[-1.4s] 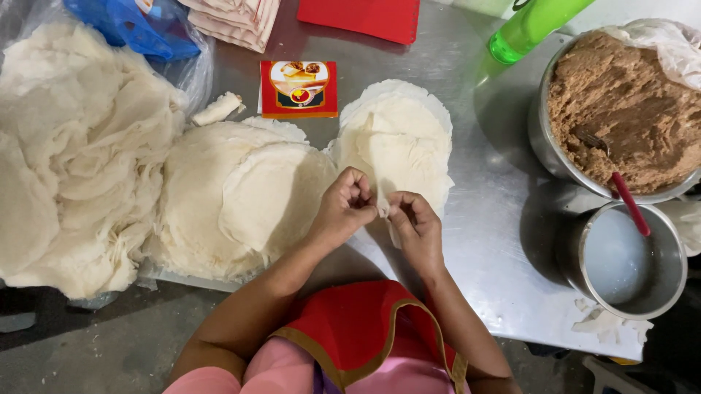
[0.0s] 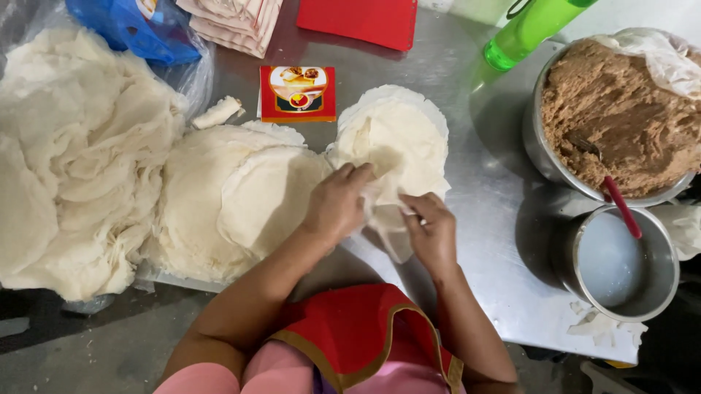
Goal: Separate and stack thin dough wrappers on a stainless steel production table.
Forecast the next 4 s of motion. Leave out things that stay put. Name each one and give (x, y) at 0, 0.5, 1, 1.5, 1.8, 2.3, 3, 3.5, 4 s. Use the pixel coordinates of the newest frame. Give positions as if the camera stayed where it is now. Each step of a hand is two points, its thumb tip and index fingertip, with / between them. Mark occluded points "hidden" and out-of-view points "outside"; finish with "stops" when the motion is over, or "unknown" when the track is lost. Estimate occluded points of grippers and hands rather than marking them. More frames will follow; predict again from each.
thin dough wrapper: (388, 217) (392, 196) (465, 202) (580, 203) (388, 171) hidden hidden hidden hidden
small round stack of dough wrappers: (274, 199) (274, 199) (274, 199) (274, 199) (283, 202) (343, 211) (472, 209) (436, 183) (425, 183)
loose stack of separated dough wrappers: (392, 142) (392, 142) (392, 142) (392, 142) (392, 142) (392, 142) (385, 157) (335, 113) (335, 113)
left hand: (363, 197)/(375, 169) (348, 196)/(358, 176) (357, 144)/(358, 152) (361, 145)/(354, 117) (275, 179)/(253, 155) (324, 209)/(311, 196) (361, 145)/(358, 114) (388, 197)/(391, 183) (380, 190)/(377, 187)
right hand: (402, 209)/(399, 196) (432, 208)/(421, 186) (527, 207)/(534, 210) (575, 207)/(601, 186) (372, 223)/(371, 190) (396, 251)/(416, 175) (491, 211)/(494, 201) (458, 190)/(471, 175) (390, 234)/(401, 206)

